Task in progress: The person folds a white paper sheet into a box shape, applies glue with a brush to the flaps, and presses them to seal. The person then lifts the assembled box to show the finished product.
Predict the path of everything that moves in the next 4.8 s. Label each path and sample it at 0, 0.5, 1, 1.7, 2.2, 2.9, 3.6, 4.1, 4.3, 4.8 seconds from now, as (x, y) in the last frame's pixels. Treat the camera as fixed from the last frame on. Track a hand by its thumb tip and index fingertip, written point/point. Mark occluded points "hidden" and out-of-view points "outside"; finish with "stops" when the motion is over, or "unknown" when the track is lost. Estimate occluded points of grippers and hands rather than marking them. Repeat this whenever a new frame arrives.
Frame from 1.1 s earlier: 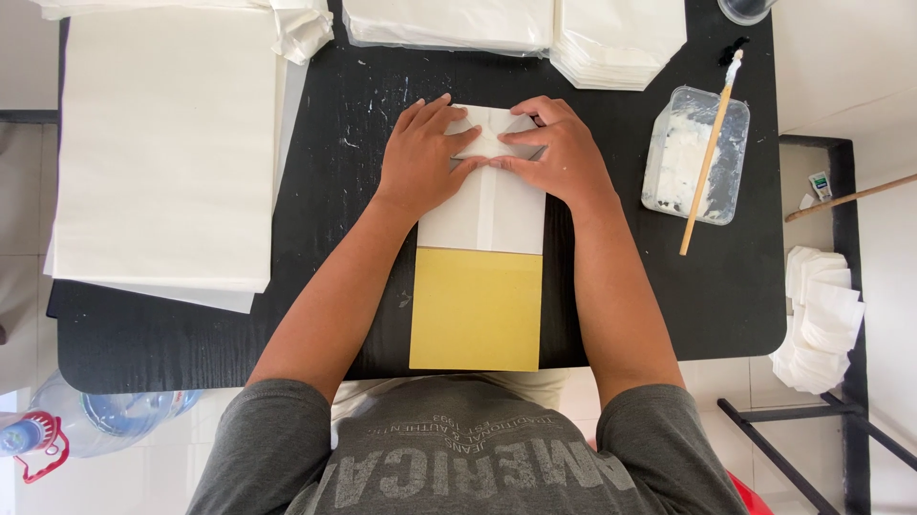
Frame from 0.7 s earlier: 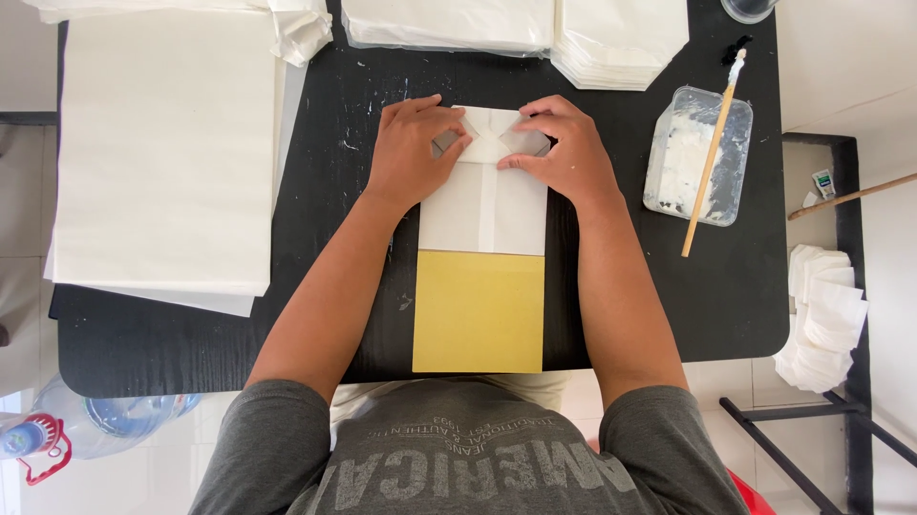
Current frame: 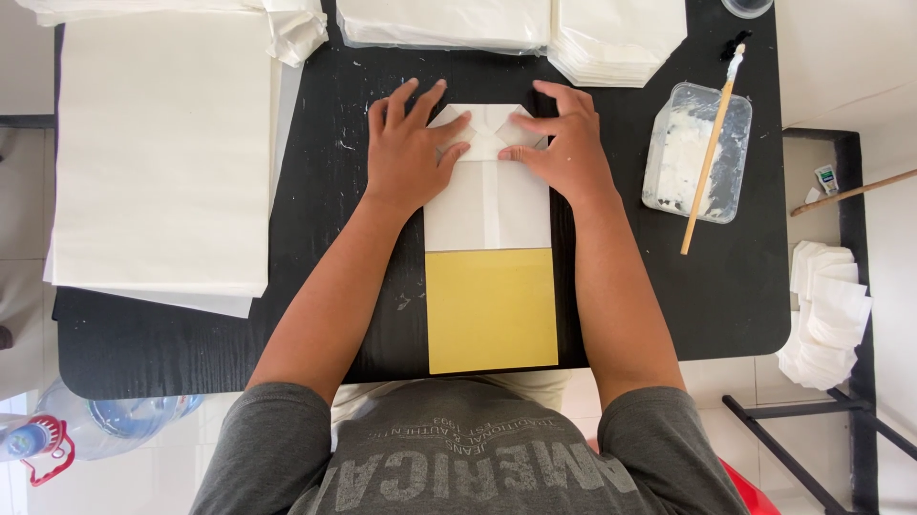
white paper bag: (487, 179) (489, 179) (487, 180) (487, 179) (484, 185) (523, 103) (510, 82) (459, 115) (465, 123) (755, 41)
yellow cardboard template: (490, 266) (492, 266) (489, 267) (489, 267) (481, 278) (448, 170) (388, 109) (317, 144) (319, 153) (280, 166)
left hand: (464, 141)/(467, 118) (468, 138)/(472, 127) (466, 165)/(470, 153) (458, 166)/(456, 109) (461, 123)/(448, 77) (413, 99)/(417, 72) (271, 106)/(277, 120) (163, 170)/(162, 123) (168, 179)/(166, 136) (142, 225)/(129, 205)
right hand: (500, 153)/(510, 120) (502, 148)/(508, 123) (505, 147)/(492, 147) (497, 173)/(497, 109) (506, 126)/(518, 78) (606, 60)/(602, 56) (624, 76)/(607, 86) (584, 105)/(585, 130) (594, 115)/(597, 137) (852, 60)/(876, 42)

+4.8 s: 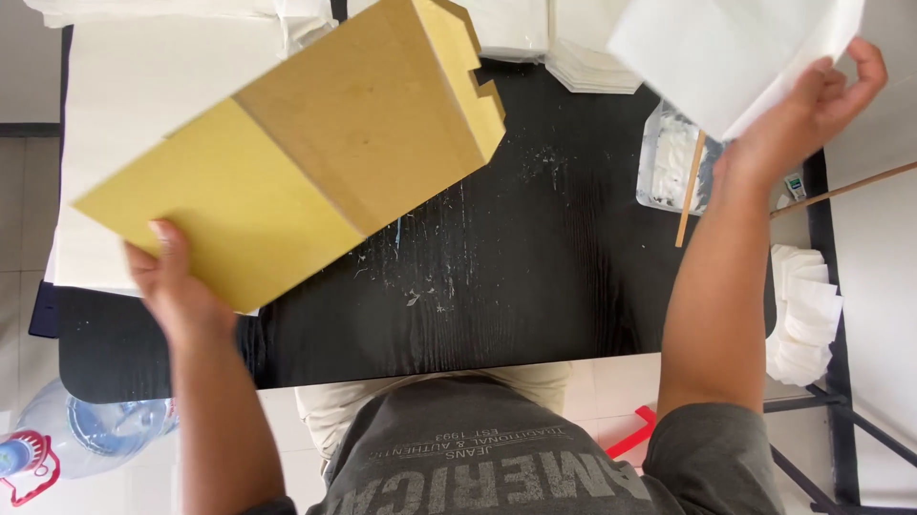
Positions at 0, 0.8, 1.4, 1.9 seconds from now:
white paper bag: (738, 50) (631, 33) (599, 28) (595, 21)
yellow cardboard template: (294, 166) (351, 184) (349, 185) (387, 205)
left hand: (160, 221)/(145, 203) (245, 236)/(247, 223) (245, 236)/(247, 223) (322, 254)/(305, 240)
right hand: (823, 67)/(844, 51) (621, 49)/(694, 27) (574, 61)/(602, 31) (608, 40)/outside

